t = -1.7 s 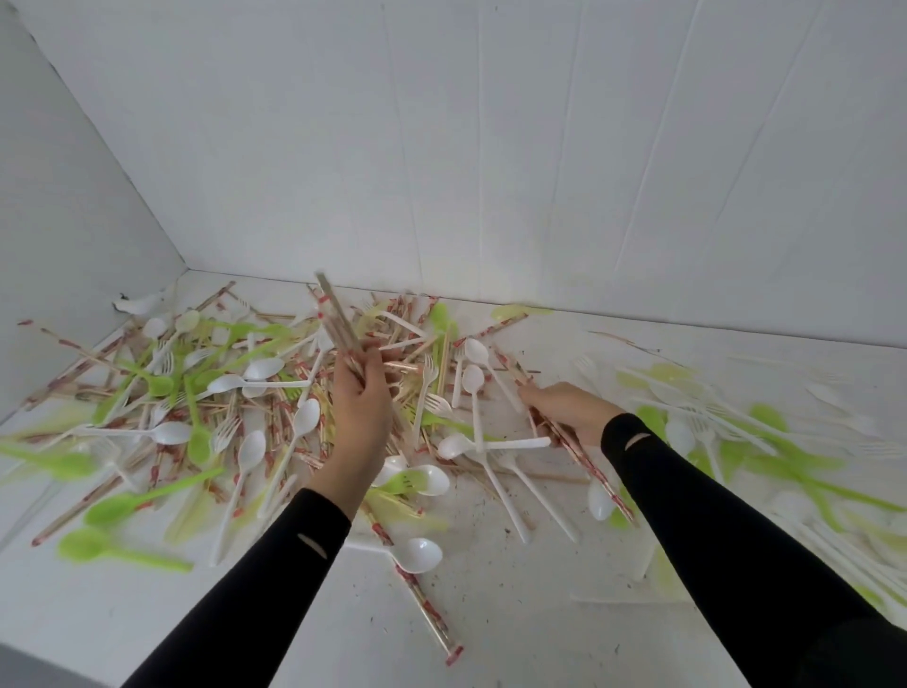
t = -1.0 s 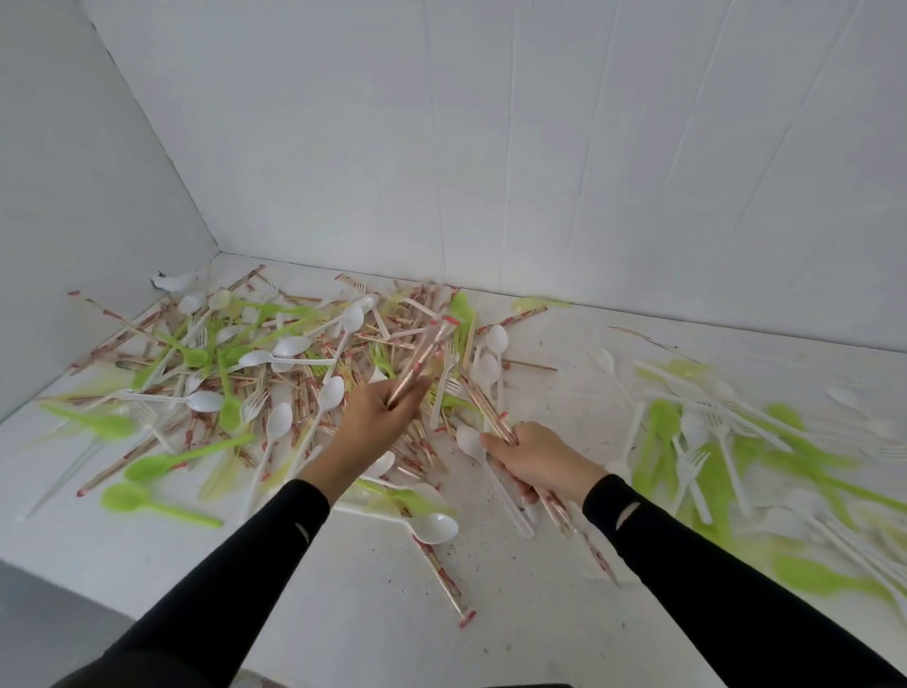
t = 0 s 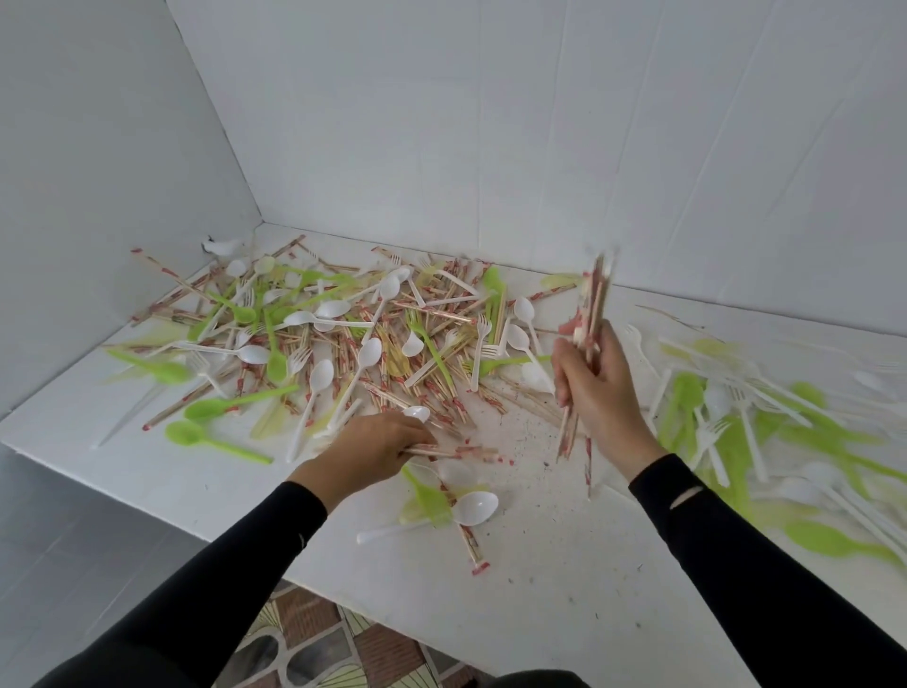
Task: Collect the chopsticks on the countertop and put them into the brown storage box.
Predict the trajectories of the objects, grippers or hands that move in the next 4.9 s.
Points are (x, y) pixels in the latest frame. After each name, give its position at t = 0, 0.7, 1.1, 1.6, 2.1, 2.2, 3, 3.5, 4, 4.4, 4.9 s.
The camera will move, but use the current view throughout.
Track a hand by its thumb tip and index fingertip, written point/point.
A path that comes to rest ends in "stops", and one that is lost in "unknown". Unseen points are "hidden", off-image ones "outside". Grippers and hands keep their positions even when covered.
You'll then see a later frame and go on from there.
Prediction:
bundle of wrapped chopsticks: (437, 452) (437, 381) (405, 354) (435, 410) (452, 334) (455, 331) (378, 235) (420, 339) (434, 273) (472, 294) (477, 297)
bundle of wrapped chopsticks: (585, 348) (536, 392) (536, 393) (551, 396) (558, 399) (561, 383) (617, 307) (557, 334) (546, 383) (571, 332) (552, 324)
left hand: (413, 444)/(431, 447) (417, 390)/(413, 379) (395, 365)/(393, 368) (428, 422)/(428, 403) (445, 355)/(446, 357) (448, 349)/(451, 349) (415, 251)/(433, 262) (453, 347)/(457, 349) (453, 297)/(445, 327) (464, 310)/(454, 314) (465, 303)/(454, 303)
right hand: (558, 342)/(559, 338) (526, 398)/(536, 398) (548, 398)/(550, 392) (563, 415)/(570, 409) (558, 409)/(566, 417) (552, 394)/(562, 410) (582, 314)/(577, 305) (533, 315)/(527, 341) (553, 393)/(560, 397) (565, 346)/(575, 350) (569, 330)/(568, 329)

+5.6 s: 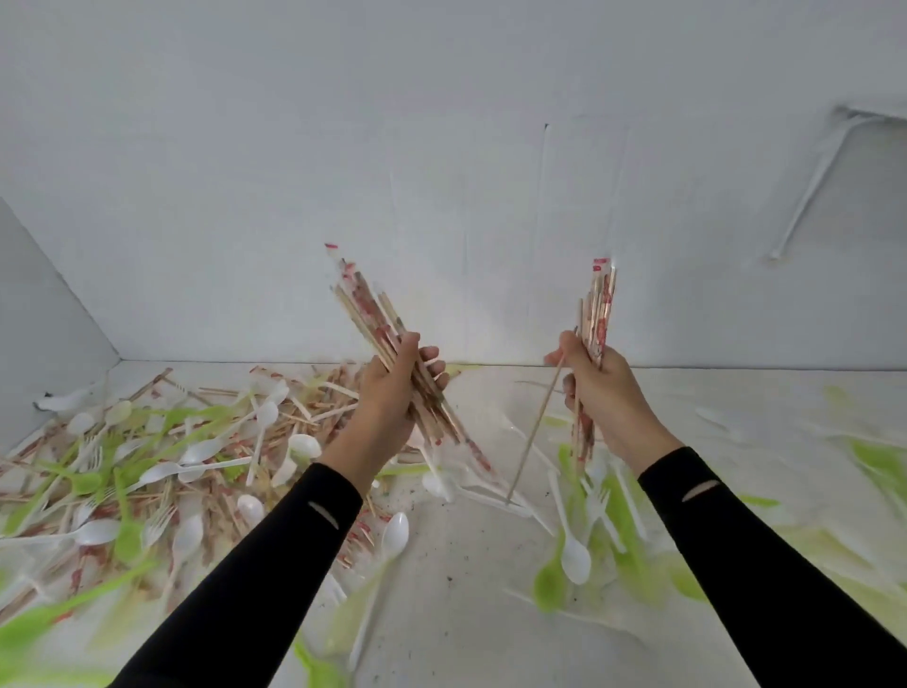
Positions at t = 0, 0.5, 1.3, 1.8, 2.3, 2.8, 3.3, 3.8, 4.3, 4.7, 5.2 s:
bundle of wrapped chopsticks: (397, 352) (737, 410) outside outside outside outside outside outside hidden hidden hidden
bundle of wrapped chopsticks: (591, 355) (898, 462) outside outside hidden outside outside outside hidden hidden hidden
left hand: (416, 335)/(422, 346) (801, 405)/(811, 425) outside outside outside outside outside outside outside outside (700, 660)/(758, 677)
right hand: (564, 331)/(550, 358) (866, 435)/(841, 468) outside outside outside outside outside outside outside outside (840, 680)/(808, 685)

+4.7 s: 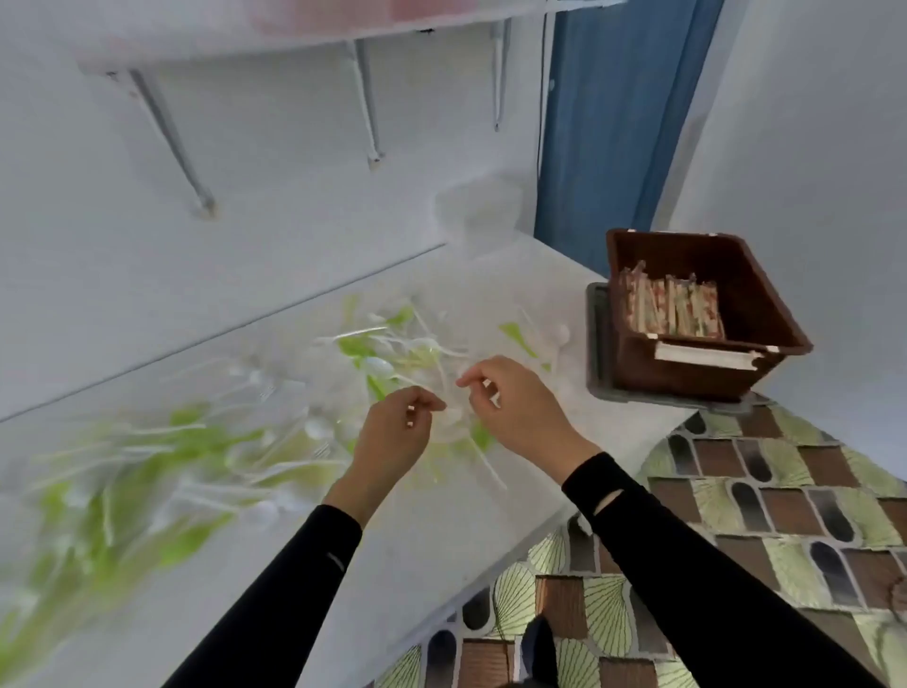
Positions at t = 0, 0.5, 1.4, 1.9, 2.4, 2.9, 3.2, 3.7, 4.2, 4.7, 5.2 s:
left hand: (417, 416)/(444, 412) (44, 674)/(74, 658) outside outside outside outside outside outside outside outside outside
right hand: (473, 387)/(457, 386) (149, 606)/(134, 626) outside outside outside outside outside outside outside outside outside

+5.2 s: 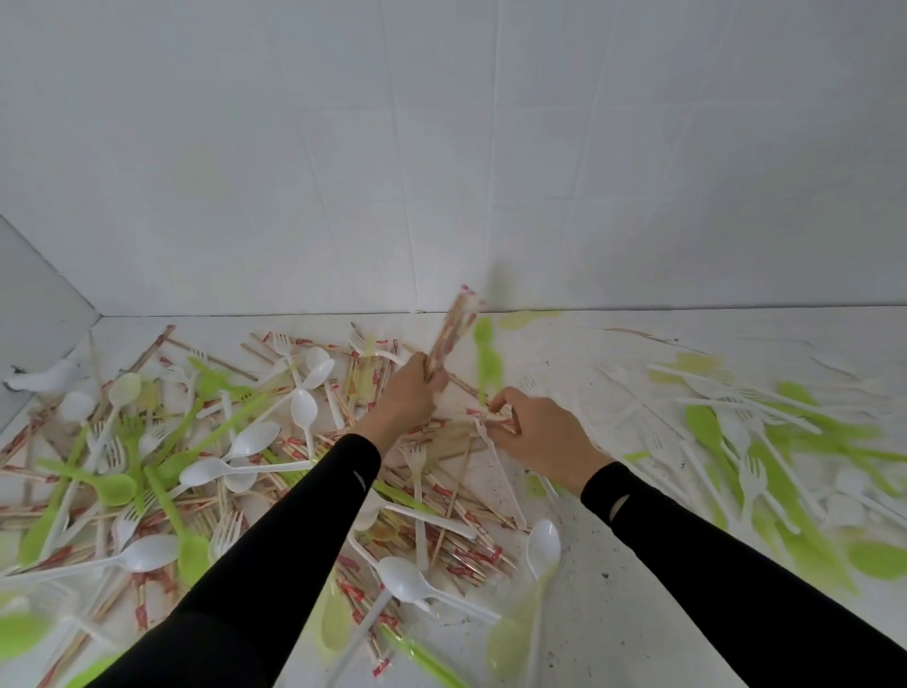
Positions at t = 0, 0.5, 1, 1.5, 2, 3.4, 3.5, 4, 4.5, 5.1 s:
bundle of red-printed chopsticks: (446, 338) (423, 357) (464, 428) (409, 357) (346, 336) (315, 414) (324, 438) (425, 546) (451, 516) (234, 412)
bundle of wooden chopsticks: (496, 418) (529, 422) (511, 422) (548, 394) (444, 374) (492, 450) (513, 436) (498, 484) (606, 511) (523, 438)
left hand: (440, 375)/(437, 380) (432, 380)/(424, 397) (449, 434)/(440, 426) (399, 379)/(388, 373) (369, 363)/(379, 348) (343, 435)/(345, 475) (348, 464)/(357, 474) (378, 569)/(402, 552) (373, 540)/(407, 519) (281, 430)/(286, 430)
right hand: (485, 421)/(494, 407) (542, 422)/(541, 409) (502, 448)/(500, 437) (548, 396)/(556, 413) (484, 396)/(463, 379) (495, 455)/(507, 454) (513, 444)/(524, 449) (508, 494)/(521, 483) (567, 473)/(546, 477) (501, 427)/(490, 455)

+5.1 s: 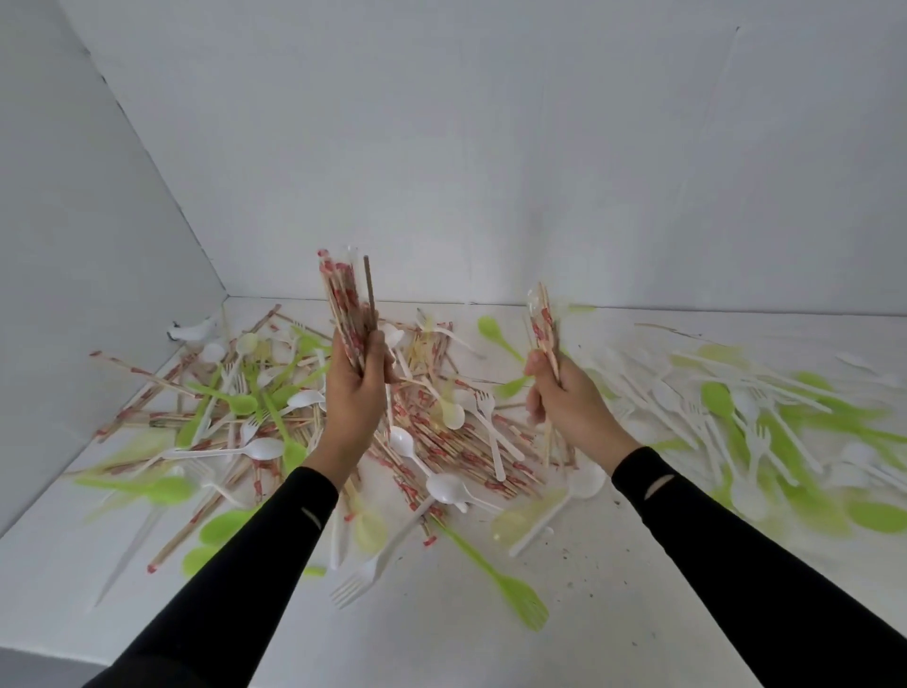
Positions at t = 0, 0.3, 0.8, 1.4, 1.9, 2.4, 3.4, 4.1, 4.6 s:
bundle of red-printed chopsticks: (351, 319) (338, 349) (363, 380) (384, 380) stops
bundle of wooden chopsticks: (548, 362) (461, 400) (492, 391) (533, 390) (487, 409) (491, 407) (479, 375) (486, 378) (535, 306)
left hand: (380, 334)/(381, 339) (370, 362)/(377, 380) (385, 400)/(382, 397) (395, 405)/(396, 417) (396, 405)/(397, 418) (396, 405)/(396, 416) (396, 404)/(397, 400) (396, 404)/(396, 407) (396, 405)/(397, 409)
right hand: (532, 350)/(523, 376) (458, 410)/(463, 417) (491, 400)/(507, 402) (525, 395)/(540, 405) (494, 417)/(509, 421) (489, 414)/(501, 403) (484, 388)/(494, 383) (497, 383)/(507, 392) (516, 305)/(516, 314)

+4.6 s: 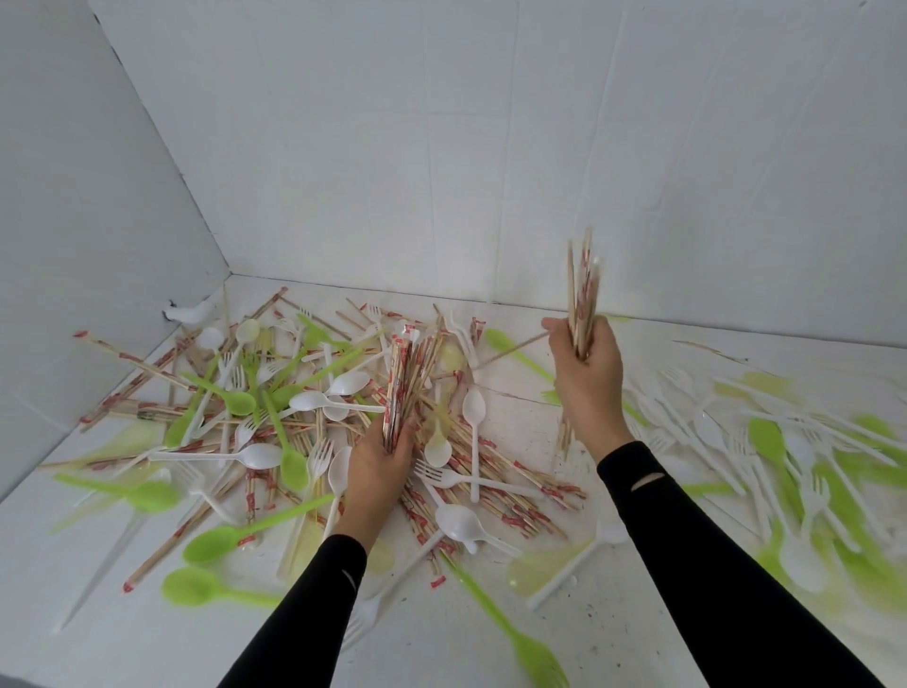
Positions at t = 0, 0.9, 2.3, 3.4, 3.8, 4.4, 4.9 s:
bundle of red-printed chopsticks: (400, 392) (400, 392) (395, 391) (501, 402) (552, 482) (590, 423) (722, 332)
bundle of wooden chopsticks: (581, 326) (492, 428) (582, 382) (597, 423) (632, 448) (746, 505) outside
left hand: (408, 419)/(409, 423) (408, 420)/(408, 419) (412, 412)/(409, 423) (510, 434)/(503, 440) (521, 472)/(535, 457) (569, 423)/(557, 417) (764, 328)/(764, 317)
right hand: (559, 324)/(556, 332) (478, 449)/(500, 456) (611, 403)/(592, 380) (588, 436)/(607, 457) (630, 475)/(647, 490) (717, 494)/(709, 490) outside

